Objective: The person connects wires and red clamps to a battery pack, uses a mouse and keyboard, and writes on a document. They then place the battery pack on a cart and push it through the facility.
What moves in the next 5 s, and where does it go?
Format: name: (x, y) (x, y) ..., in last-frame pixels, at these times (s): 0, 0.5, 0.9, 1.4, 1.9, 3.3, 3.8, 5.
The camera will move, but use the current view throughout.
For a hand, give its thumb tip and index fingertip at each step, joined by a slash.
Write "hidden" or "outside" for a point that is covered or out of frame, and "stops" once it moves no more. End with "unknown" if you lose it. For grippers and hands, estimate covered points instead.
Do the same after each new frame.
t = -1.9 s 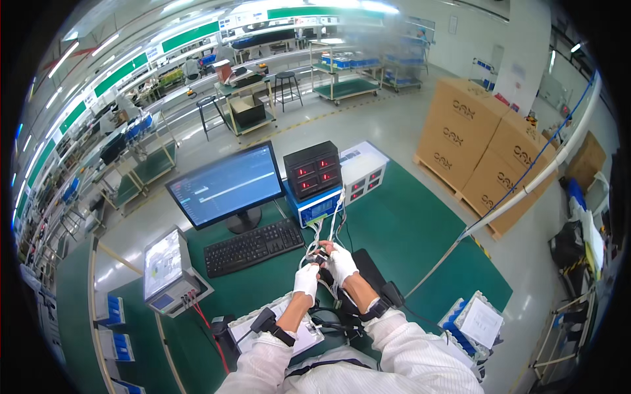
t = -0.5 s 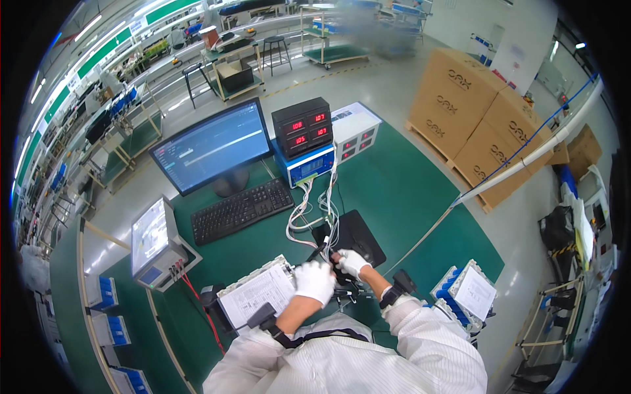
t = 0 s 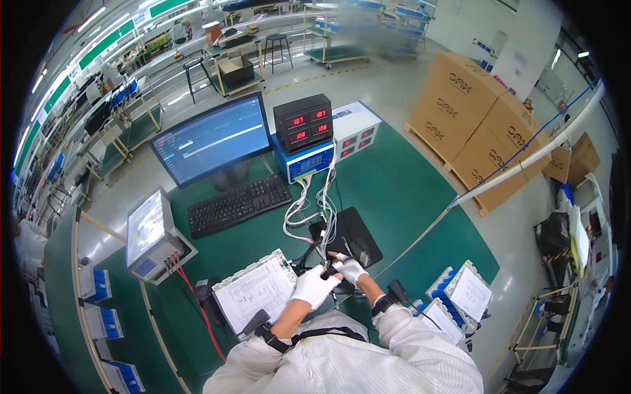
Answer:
left hand: (340, 277)/(327, 277) (316, 269)/(317, 277) (315, 273)/(311, 275) (316, 274)/(311, 276) (323, 274)/(318, 279) (321, 282)/(321, 277) (217, 321)/(208, 316) (227, 338)/(222, 337)
right hand: (334, 265)/(327, 253) (331, 260)/(333, 256) (331, 243)/(319, 248) (325, 248)/(315, 255) (327, 252)/(320, 260) (348, 260)/(346, 257) (361, 259)/(363, 240) (357, 257)/(366, 238)

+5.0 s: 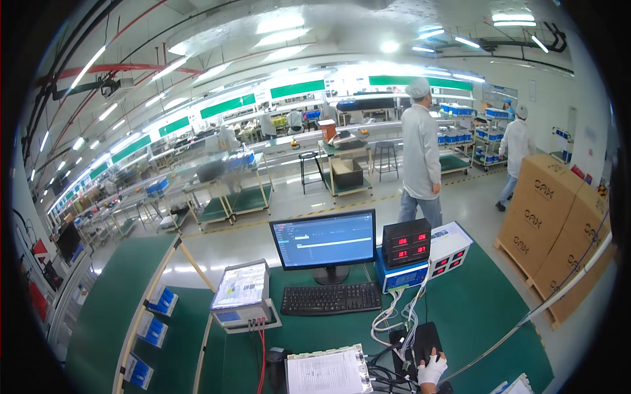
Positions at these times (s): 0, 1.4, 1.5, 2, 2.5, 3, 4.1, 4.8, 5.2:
black barcode scanner: (277, 360) (277, 360) (277, 360) (275, 360) (270, 381) (268, 364) (278, 359) stops
left hand: outside outside outside (277, 373)/(264, 361) (273, 393)/(274, 392) (274, 377)/(269, 369) (309, 372)/(301, 362) (310, 335)/(304, 324) (334, 290)/(320, 285)

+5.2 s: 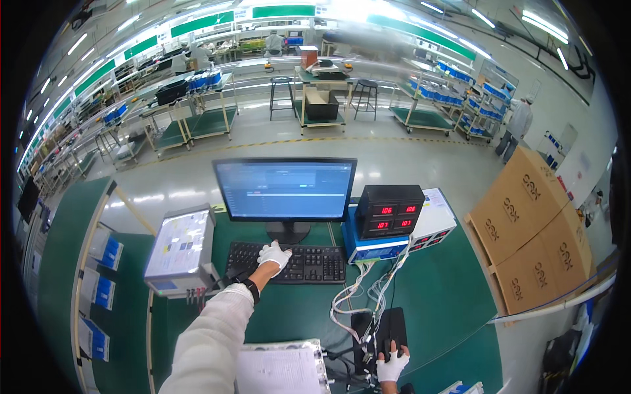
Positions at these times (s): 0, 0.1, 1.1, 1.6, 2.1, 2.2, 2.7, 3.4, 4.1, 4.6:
left hand: (289, 251)/(274, 242) (292, 246)/(276, 237) (287, 225)/(277, 227) (282, 228)/(274, 232) (285, 279)/(280, 271) (265, 302)/(262, 292) (241, 365)/(232, 356) (248, 358)/(236, 351) (253, 357)/(234, 346) (253, 358)/(234, 347)

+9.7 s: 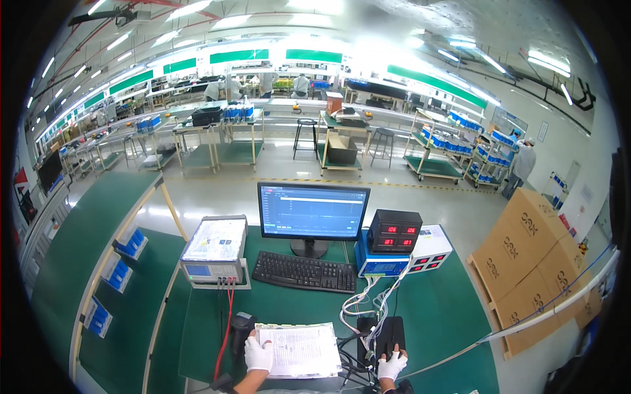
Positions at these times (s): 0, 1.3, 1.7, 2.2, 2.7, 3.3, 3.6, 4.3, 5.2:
black barcode scanner: (243, 323) (242, 324) (241, 325) (230, 347) (235, 332) (241, 324) stops
left hand: (269, 343)/(253, 332) (246, 350)/(232, 339) (239, 342)/(229, 334) (229, 364)/(231, 359) (239, 350)/(235, 341) (240, 338)/(227, 329) (263, 345)/(253, 333) (267, 351)/(262, 340) (267, 350)/(265, 342)

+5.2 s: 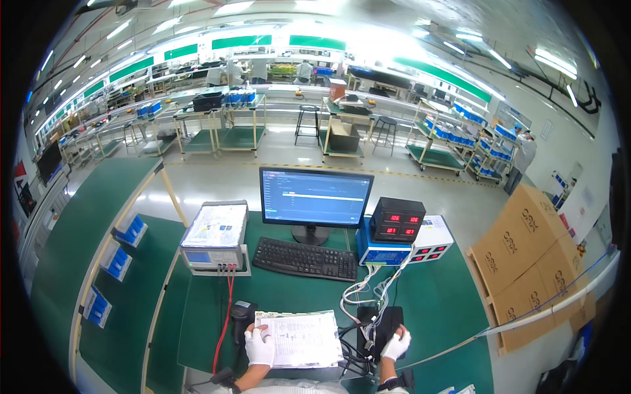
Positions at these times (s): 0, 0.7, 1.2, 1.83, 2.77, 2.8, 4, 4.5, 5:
left hand: (267, 338)/(265, 329) (269, 336)/(266, 328) (271, 337)/(268, 329) (270, 337)/(267, 329) (265, 337)/(264, 327) (265, 337)/(264, 327) (256, 310)/(266, 313) (296, 305)/(293, 309) (311, 309)/(303, 308)
right hand: (399, 330)/(401, 327) (391, 311)/(384, 307) (406, 301)/(396, 304) (376, 345)/(377, 343) (400, 325)/(393, 325) (401, 325)/(393, 324) (319, 347)/(314, 357) (285, 378)/(281, 376) outside

